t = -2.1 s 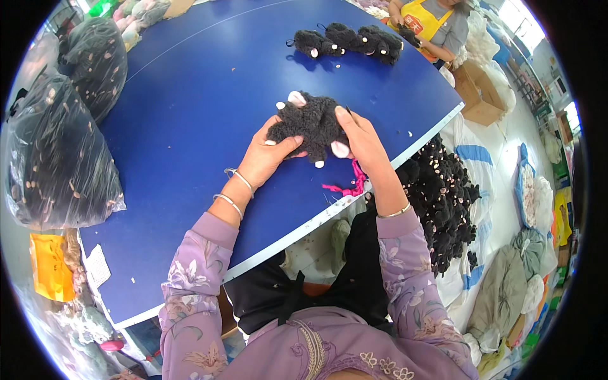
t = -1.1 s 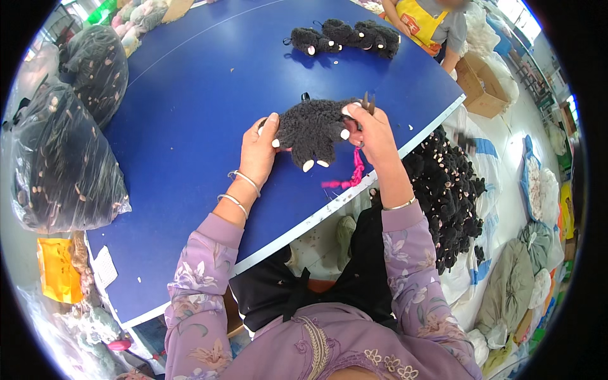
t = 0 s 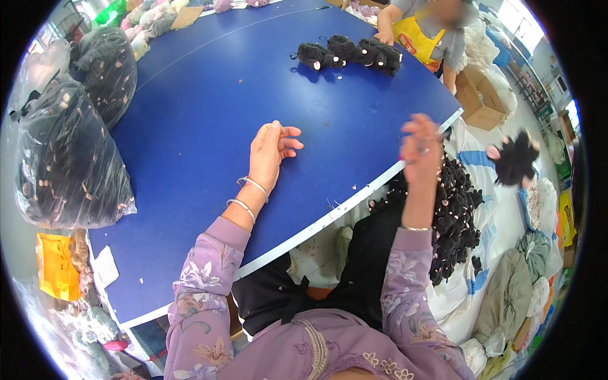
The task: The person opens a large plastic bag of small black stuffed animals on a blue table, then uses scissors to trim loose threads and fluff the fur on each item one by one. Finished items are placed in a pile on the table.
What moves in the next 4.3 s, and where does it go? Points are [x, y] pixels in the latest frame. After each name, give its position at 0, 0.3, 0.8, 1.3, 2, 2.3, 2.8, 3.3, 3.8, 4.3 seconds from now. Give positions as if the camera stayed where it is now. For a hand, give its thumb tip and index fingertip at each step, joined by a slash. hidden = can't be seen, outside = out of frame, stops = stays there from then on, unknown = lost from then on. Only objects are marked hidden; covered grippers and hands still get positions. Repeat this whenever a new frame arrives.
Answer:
thread snips with pink cord: [418, 149] [318, 149] [313, 147] [316, 148] [309, 154] [305, 156] [298, 162] stops
large clear plastic bag: [69, 160] [69, 160] [69, 160] [79, 150] [137, 104] [141, 106] [154, 108] [154, 115] [148, 114] [147, 108]
black and grey fabric tie strip: hidden hidden hidden hidden [212, 129] [212, 129] [212, 129] [198, 130] [184, 129] [198, 137]
left hand: [275, 122]/[285, 133] [277, 126]/[286, 133] [104, 169]/[104, 166] [64, 138]/[59, 131] [207, 159]/[197, 145] [159, 151]/[151, 132] [233, 168]/[221, 140] [225, 148]/[207, 129] [226, 151]/[227, 159] [223, 134]/[222, 137]
right hand: [431, 125]/[413, 120] [314, 147]/[317, 136] [316, 147]/[318, 142] [316, 148]/[319, 143] [213, 115]/[213, 108] [223, 145]/[228, 114] [288, 72]/[289, 80] [242, 125]/[233, 127] [212, 120]/[234, 119] [227, 114]/[239, 129]

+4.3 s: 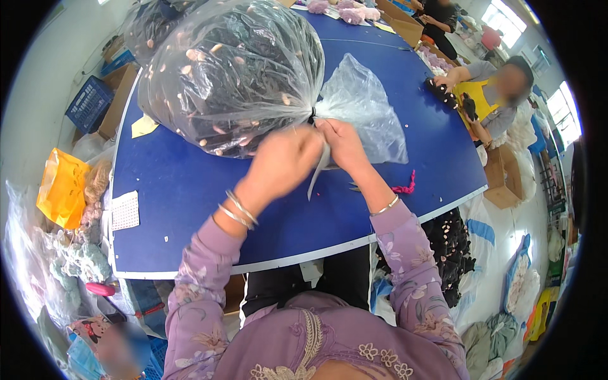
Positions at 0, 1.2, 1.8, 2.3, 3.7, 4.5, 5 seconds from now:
large clear plastic bag: [232, 78] [225, 74] [221, 75] [224, 67] [235, 65] [234, 66] [233, 75]
black and grey fabric tie strip: [318, 142] [296, 127] [291, 125] [304, 119] [312, 101] [301, 96] [303, 116]
left hand: [316, 141]/[310, 142] [295, 111]/[289, 106] [296, 107]/[290, 107] [305, 103]/[309, 94] [306, 108]/[296, 108] [310, 83]/[308, 102] [306, 124]/[296, 123]
right hand: [318, 122]/[321, 138] [304, 107]/[307, 104] [310, 105]/[311, 89] [322, 98]/[324, 102] [329, 112]/[330, 113] [310, 125]/[321, 127] [321, 124]/[317, 126]

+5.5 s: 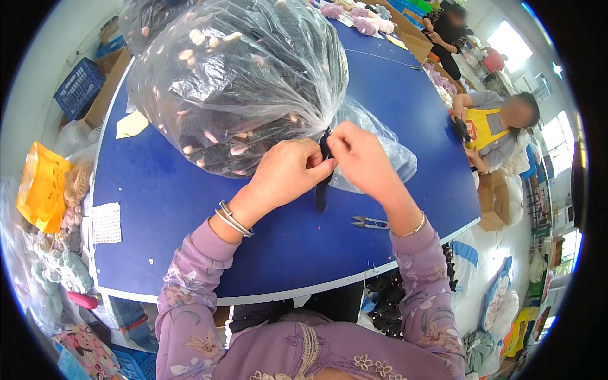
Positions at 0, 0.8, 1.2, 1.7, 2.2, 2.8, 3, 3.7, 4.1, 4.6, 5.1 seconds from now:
large clear plastic bag: [237, 85] [241, 70] [238, 66] [239, 66] [239, 68] [239, 69] [240, 69] [242, 67] [241, 68] stops
black and grey fabric tie strip: [324, 161] [338, 127] [338, 118] [330, 124] [325, 134] [342, 140] [339, 145] [339, 137] [340, 143] [341, 138] [338, 137]
left hand: [328, 163]/[313, 164] [318, 116]/[323, 103] [322, 106]/[318, 104] [322, 100]/[309, 101] [321, 105]/[312, 103] [323, 107]/[317, 103] [323, 104]/[318, 103] [325, 106]/[319, 100] [324, 108]/[315, 103] [324, 112]/[318, 106] [321, 111]/[313, 105]
right hand: [334, 141]/[339, 146] [359, 120]/[369, 128] [365, 77]/[372, 82] [338, 103]/[336, 94] [337, 109]/[338, 104] [341, 111]/[342, 105] [335, 111]/[337, 106] [341, 109]/[339, 110] [339, 104]/[339, 102] [348, 111]/[348, 110] [344, 131]/[355, 114]

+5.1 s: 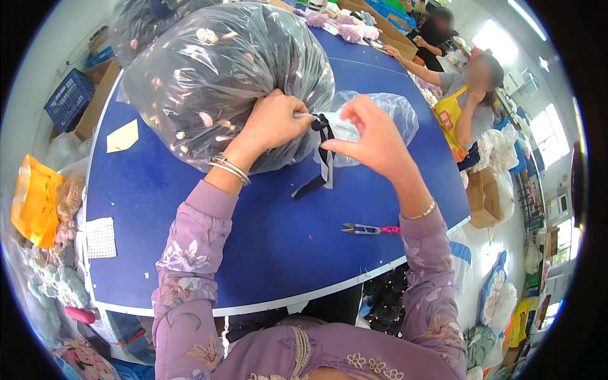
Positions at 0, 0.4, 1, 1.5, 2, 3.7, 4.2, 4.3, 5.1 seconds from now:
large clear plastic bag: [228, 85] [235, 82] [256, 76] [318, 90] [259, 101] [337, 73] [420, 94] [381, 60] [419, 51]
black and grey fabric tie strip: [325, 147] [335, 135] [419, 188] [445, 188] [427, 216] hidden [334, 66] [345, 62] [405, 145]
left hand: [308, 121]/[300, 116] [306, 119]/[300, 114] [279, 111]/[276, 105] [263, 2]/outside [183, 26]/[183, 29] unknown
right hand: [331, 141]/[342, 123] [352, 138]/[358, 140] [438, 203]/[439, 212] [446, 197]/[446, 188] [427, 234]/[429, 229] outside [289, 15]/outside [304, 15]/outside [384, 103]/[398, 81]

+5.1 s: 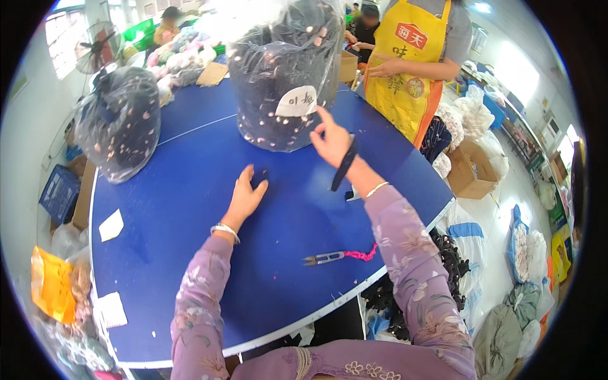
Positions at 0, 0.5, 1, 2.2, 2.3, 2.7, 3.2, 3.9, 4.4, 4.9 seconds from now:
thread snips with pink cord: [325, 258] [325, 258] [325, 258] [325, 258] [325, 258] [325, 258] [325, 258] [321, 262] [319, 265] [374, 264]
black and grey fabric tie strip: [345, 166] [335, 164] [360, 195] [370, 151] [384, 157] [382, 162] [384, 168] stops
left hand: [265, 183]/[250, 166] [261, 181]/[254, 170] [263, 182]/[249, 166] [256, 178]/[253, 169] [262, 177]/[259, 169] [258, 176]/[255, 169] [256, 175]/[255, 168] [238, 221]/[237, 212] [229, 222]/[228, 215] [185, 110]/[175, 107]
right hand: [314, 134]/[320, 108] [308, 124]/[316, 101] [326, 177]/[330, 165] [409, 108]/[400, 109] [421, 122]/[416, 123] [394, 174]/[404, 165] [325, 271]/[328, 252] [319, 263]/[325, 254] [317, 267]/[323, 260] [368, 264]/[371, 266]

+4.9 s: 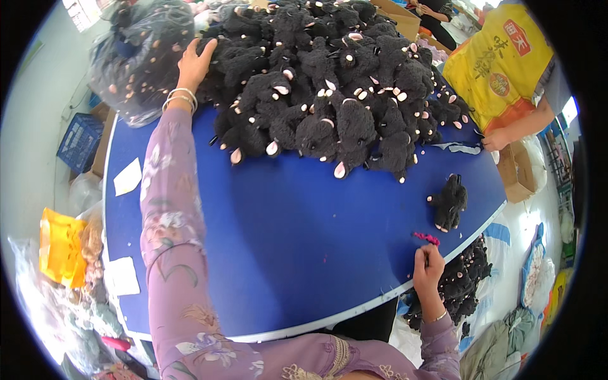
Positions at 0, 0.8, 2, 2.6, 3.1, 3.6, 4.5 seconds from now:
thread snips with pink cord: [427, 256] [415, 256] [417, 253] [427, 251] [418, 257] [459, 217] [494, 250]
heap of black stuffed animals: [328, 84] [333, 128] [335, 126] [389, 197] [425, 178] [414, 177] [414, 177]
small black stuffed animal: [449, 202] [449, 202] [449, 202] [449, 202] [449, 202] [445, 186] [479, 204]
left hand: [215, 44]/[201, 41] [305, 123]/[279, 110] [244, 116]/[235, 106] [343, 281]/[353, 250] [375, 255]/[388, 232] [399, 291]/[399, 288] [403, 275]/[410, 256]
right hand: [417, 252]/[420, 254] [407, 235]/[416, 244] [407, 233]/[414, 241] [417, 224]/[412, 230] [394, 236]/[397, 227] [442, 205]/[446, 203] [473, 223]/[470, 223]

